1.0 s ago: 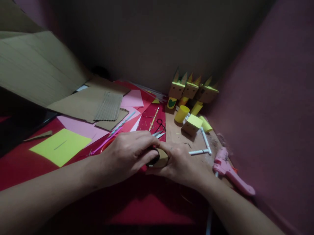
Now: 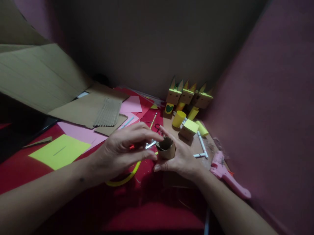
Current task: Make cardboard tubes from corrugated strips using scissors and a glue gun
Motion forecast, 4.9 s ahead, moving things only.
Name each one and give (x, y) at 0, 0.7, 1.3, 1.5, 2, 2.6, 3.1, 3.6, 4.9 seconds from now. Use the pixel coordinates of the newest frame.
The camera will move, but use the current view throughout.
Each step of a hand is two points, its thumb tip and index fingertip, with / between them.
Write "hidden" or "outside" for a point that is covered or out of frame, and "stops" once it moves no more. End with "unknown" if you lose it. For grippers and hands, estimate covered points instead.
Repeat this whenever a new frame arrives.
short brown cardboard tube: (166, 149) (163, 154) (158, 149) (157, 149) (155, 149) (137, 127) (141, 127) (141, 123) (141, 123)
left hand: (155, 150)/(163, 141) (160, 160)/(162, 166) (152, 144)/(153, 150) (153, 143)/(154, 148) (155, 138)/(151, 150) (139, 130)/(139, 132) (142, 123)/(147, 121) (148, 139)/(147, 147) (146, 133)/(142, 134)
right hand: (151, 172)/(158, 126) (156, 172)/(154, 161) (155, 167)/(148, 138) (151, 167)/(146, 140) (151, 164)/(147, 136) (180, 127)/(180, 130) (178, 129)/(181, 139) (180, 128)/(176, 134) (218, 118)/(216, 135)

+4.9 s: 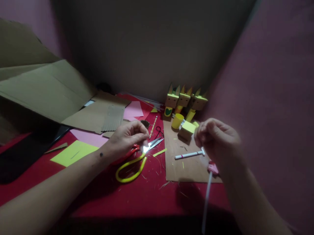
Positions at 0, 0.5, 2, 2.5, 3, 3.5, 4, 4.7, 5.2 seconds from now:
white marker pen: (188, 155) (188, 155) (182, 139) (176, 149) (160, 129) (163, 123) stops
white marker pen: (203, 151) (203, 151) (192, 138) (189, 157) (171, 127) (171, 123) (171, 128) stops
left hand: (149, 136)/(146, 137) (145, 130)/(146, 129) (150, 138)/(148, 141) (151, 139)/(149, 141) (150, 139)/(149, 142) (151, 136)/(148, 144) (167, 150)/(164, 160) (167, 157)/(165, 173) (169, 175)/(169, 178)
right hand: (207, 122)/(206, 135) (230, 148)/(225, 150) (193, 147)/(192, 147) (186, 162)/(185, 164) (167, 137)/(167, 138) (169, 133)/(168, 136) (163, 159)/(163, 159) (167, 160)/(165, 164) (167, 144)/(163, 147)

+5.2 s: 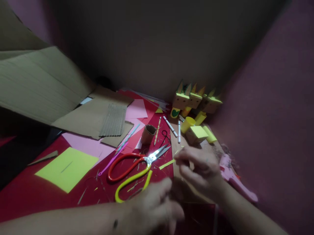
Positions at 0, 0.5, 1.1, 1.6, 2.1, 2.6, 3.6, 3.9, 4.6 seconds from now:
small black scissors: (165, 137) (164, 133) (164, 90) (128, 76) hidden hidden hidden hidden hidden
left hand: (183, 203)/(181, 203) outside outside unknown
right hand: (180, 160)/(176, 164) (167, 133)/(167, 135) (167, 82)/(169, 80) (128, 76)/(128, 72) (154, 77)/(158, 89) (189, 150)/(186, 163) (177, 173)/(171, 156) (176, 173)/(167, 159) (173, 176)/(164, 149)

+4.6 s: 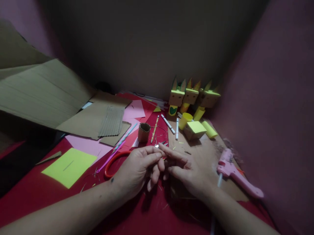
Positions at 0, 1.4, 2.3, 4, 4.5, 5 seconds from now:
corrugated cardboard strip: (111, 121) (111, 121) (111, 121) (111, 121) (111, 121) (101, 106)
left hand: (162, 152)/(164, 165) (160, 157)/(156, 167) (166, 168)/(166, 173) unknown
right hand: (167, 172)/(157, 146) (167, 170)/(156, 151) (173, 167)/(161, 142) (173, 154)/(168, 146) (172, 147)/(164, 142) (174, 151)/(165, 148)

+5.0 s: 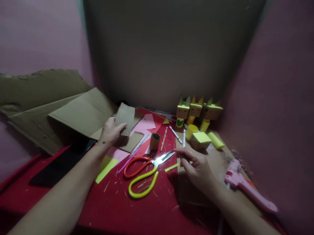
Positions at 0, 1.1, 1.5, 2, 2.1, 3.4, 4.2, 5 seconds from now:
corrugated cardboard strip: (125, 119) (179, 158) (179, 160) (181, 158) (181, 158) (175, 139) (172, 149) (171, 136)
right hand: (181, 156)/(173, 153) (181, 154)/(180, 146) (179, 160)/(176, 143) (182, 157)/(177, 148) (179, 158)/(172, 152) (172, 164)/(177, 185) (166, 171)/(170, 178) (171, 161)/(172, 176)

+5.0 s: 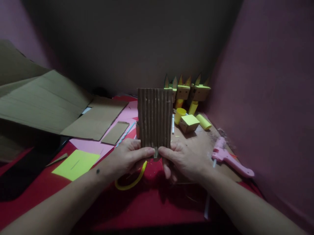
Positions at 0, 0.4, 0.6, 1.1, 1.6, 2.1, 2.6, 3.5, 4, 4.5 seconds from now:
corrugated cardboard strip: (155, 122) (157, 126) (152, 126) (163, 142) (159, 141) (153, 147) (152, 152) (155, 164) (158, 171) (155, 170)
left hand: (156, 149)/(142, 163) (155, 146)/(147, 161) (160, 152)/(158, 157) (163, 161)/(163, 160) (159, 148)/(159, 148) (160, 150)/(161, 145) (158, 143)/(160, 143) (159, 144)/(162, 148) (160, 146)/(161, 148) (169, 163)/(167, 164)
right hand: (156, 149)/(159, 164) (154, 153)/(154, 162) (153, 158)/(157, 164) (160, 147)/(159, 139) (156, 155)/(153, 152) (150, 163)/(150, 159) (150, 155)/(152, 164) (154, 154)/(152, 152) (156, 149)/(153, 152) (163, 140)/(159, 143)

